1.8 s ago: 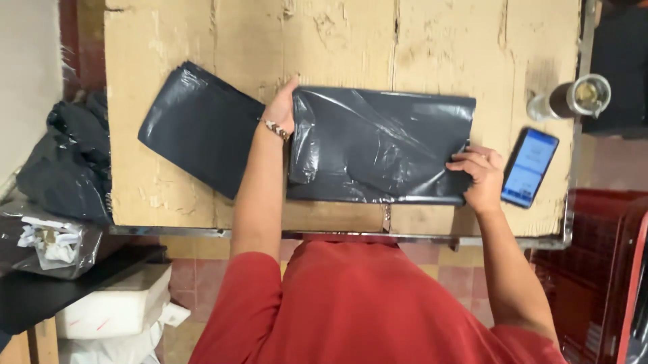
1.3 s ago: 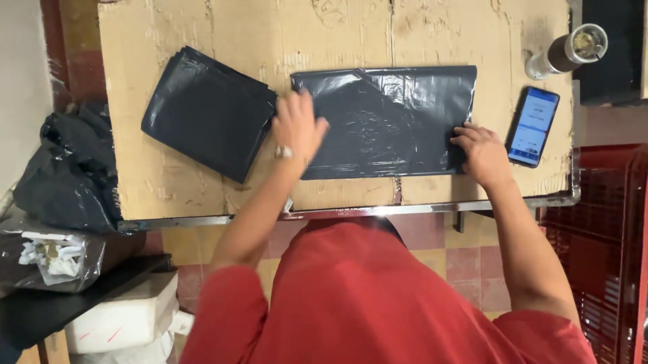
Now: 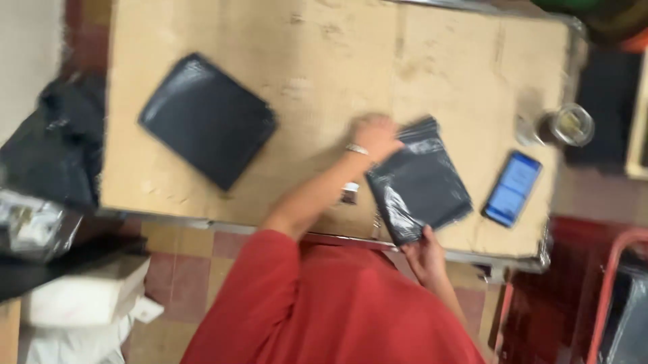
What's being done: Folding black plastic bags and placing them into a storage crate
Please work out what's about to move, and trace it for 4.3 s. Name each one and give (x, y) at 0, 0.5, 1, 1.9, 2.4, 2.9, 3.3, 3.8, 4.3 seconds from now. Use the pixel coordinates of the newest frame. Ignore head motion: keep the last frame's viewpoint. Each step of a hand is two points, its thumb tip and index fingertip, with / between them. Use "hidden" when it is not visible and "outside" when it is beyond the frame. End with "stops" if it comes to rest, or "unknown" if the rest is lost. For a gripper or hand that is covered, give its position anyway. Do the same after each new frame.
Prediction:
black plastic bag: (418, 182) (271, 130) (219, 119) (262, 198) outside outside outside stops
black plastic bag: (208, 119) (208, 119) (229, 115) (253, 183) outside outside hidden hidden hidden
left hand: (405, 146)/(398, 129) (206, 124)/(181, 120) (182, 91)/(157, 75) (248, 206)/(269, 204) (494, 327)/(503, 319) (507, 319)/(503, 309) (442, 291)/(443, 283) (300, 241)/(298, 235) (245, 186)/(250, 186)
right hand: (424, 226)/(416, 226) (309, 162)/(314, 149) (242, 155)/(254, 136) (323, 234)/(331, 194) outside outside outside (471, 238)/(491, 227) (481, 234)/(504, 224)

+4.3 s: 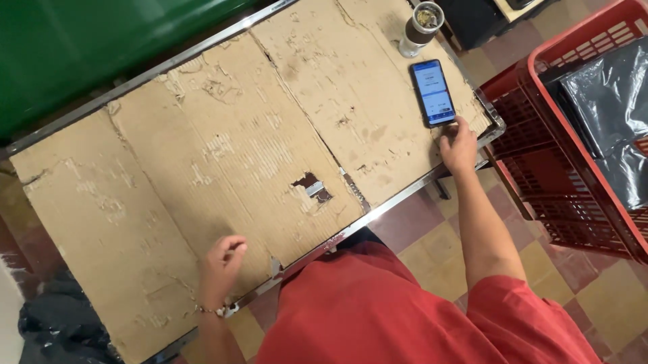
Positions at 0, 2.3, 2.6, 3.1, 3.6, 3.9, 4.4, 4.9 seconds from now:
black plastic bag: hidden (114, 202) (134, 163) (121, 156) (125, 194) (130, 179) (156, 169) (155, 190)
left hand: (242, 247)/(246, 244) (61, 231)/(50, 210) (137, 252)/(120, 268) (131, 266)/(131, 270) (209, 257)/(183, 250) (198, 228)/(161, 225) (197, 170)/(168, 158) (73, 209)/(125, 178)
right hand: (446, 138)/(454, 117) (278, 163)/(261, 149) (226, 115)/(232, 116) (256, 143)/(261, 136) (253, 223)/(234, 202) (231, 207)/(216, 183) (188, 90)/(178, 47) (186, 118)/(180, 107)

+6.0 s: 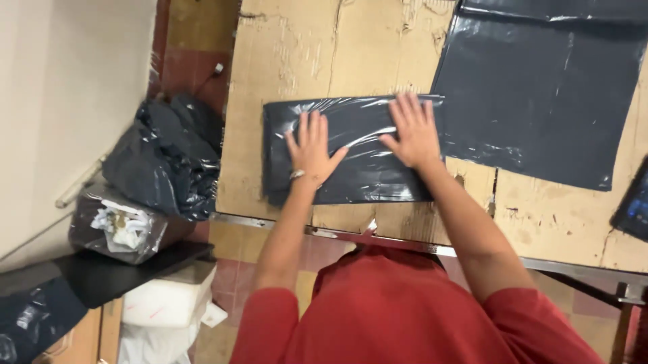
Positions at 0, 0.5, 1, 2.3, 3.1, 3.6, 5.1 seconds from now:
black plastic bag: (352, 150) (345, 173) (363, 157) (312, 135) stops
black plastic bag: (542, 66) (542, 66) (542, 66) (567, 58) outside (603, 112) (523, 124)
left hand: (346, 156)/(325, 122) (336, 238)/(331, 231) (320, 152)/(313, 143) (457, 143)/(459, 143) (482, 296)/(468, 294) outside/(477, 14) (392, 61)/(411, 76)
right hand: (377, 140)/(390, 102) (333, 236)/(327, 216) (387, 180)/(382, 180) (575, 143)/(606, 149) outside outside (591, 155)/(595, 150)

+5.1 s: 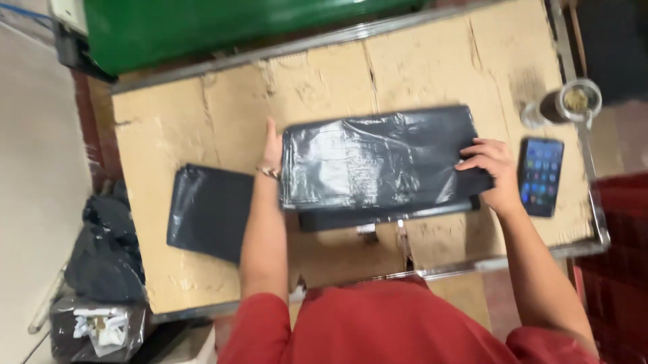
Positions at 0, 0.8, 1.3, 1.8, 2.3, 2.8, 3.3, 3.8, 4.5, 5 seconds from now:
black plastic bag: (211, 214) (211, 214) (211, 214) (211, 214) (211, 214) (224, 211) (246, 273) (578, 347) outside hidden
black plastic bag: (383, 165) (387, 176) (427, 182) (435, 185) (325, 199) (236, 197) (251, 254) (568, 324) outside outside
left hand: (271, 121)/(300, 123) (350, 242)/(346, 239) (396, 160)/(393, 167) (404, 157)/(389, 145) (265, 253)/(243, 257) (184, 202)/(167, 203) (219, 259)/(209, 245) outside (570, 329)/(558, 325) (446, 298)/(437, 295)
right hand: (456, 170)/(458, 165) (376, 245)/(369, 210) (443, 240)/(431, 244) (453, 225)/(442, 227) (345, 212)/(348, 200) (265, 217)/(270, 206) (282, 291)/(285, 230) outside outside (618, 220)/outside

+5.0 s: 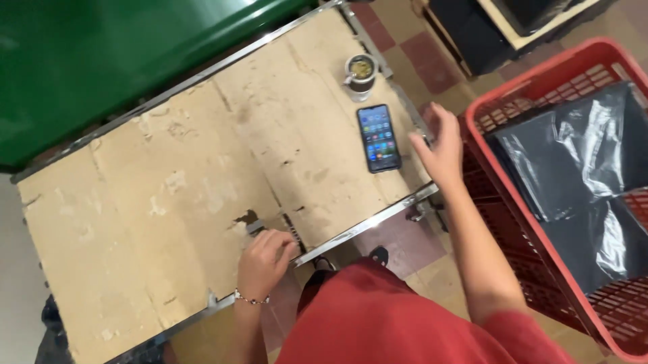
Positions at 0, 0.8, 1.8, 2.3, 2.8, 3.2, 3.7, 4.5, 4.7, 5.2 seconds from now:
mate cup with metal straw: (360, 75) (354, 69) (318, 183) (328, 159) (332, 101) (346, 67) (354, 76) stops
black plastic bag: hidden hidden hidden hidden hidden (198, 2) (211, 38) (240, 161) stops
left hand: (292, 243)/(289, 245) (202, 232)/(202, 233) (238, 193)/(242, 198) (233, 107)/(234, 114) (213, 61)/(227, 73) (180, 43)/(210, 56) (200, 89)/(213, 98) (244, 268)/(241, 277) (218, 181)/(213, 173) (235, 192)/(237, 188)
right hand: (415, 138)/(437, 110) (337, 82)/(354, 57) (294, 225)/(296, 140) (297, 189)/(311, 116) (303, 116)/(320, 62) (325, 76)/(346, 44) (338, 93)/(361, 57) (334, 152)/(333, 152) (321, 145)/(327, 140) (322, 194)/(326, 176)

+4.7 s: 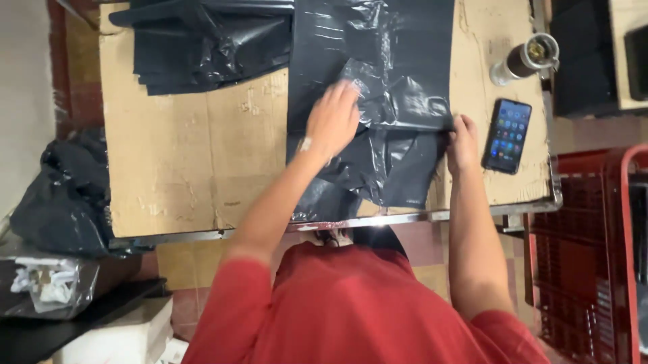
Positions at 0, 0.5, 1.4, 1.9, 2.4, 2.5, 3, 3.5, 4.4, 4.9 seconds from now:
black plastic bag: (370, 101) (375, 101) (373, 125) (376, 127) (372, 126) (373, 120) (409, 169) (384, 101) (383, 89) (390, 125)
left hand: (357, 111)/(357, 100) (359, 130)/(362, 127) (351, 175)/(357, 171) (353, 203)/(350, 181) (347, 225)/(344, 201) (354, 235)/(345, 200) (305, 329)/(313, 310) outside/(298, 2) (391, 95)/(387, 81) (293, 63)/(334, 74)
right hand: (453, 121)/(457, 119) (434, 171)/(441, 154) (434, 170)/(438, 174) (427, 176)/(434, 172) (431, 178)/(443, 164) (435, 170)/(454, 145) (556, 274)/(541, 259) (484, 53)/(484, 51) (434, 34)/(459, 26) (459, 111)/(461, 105)

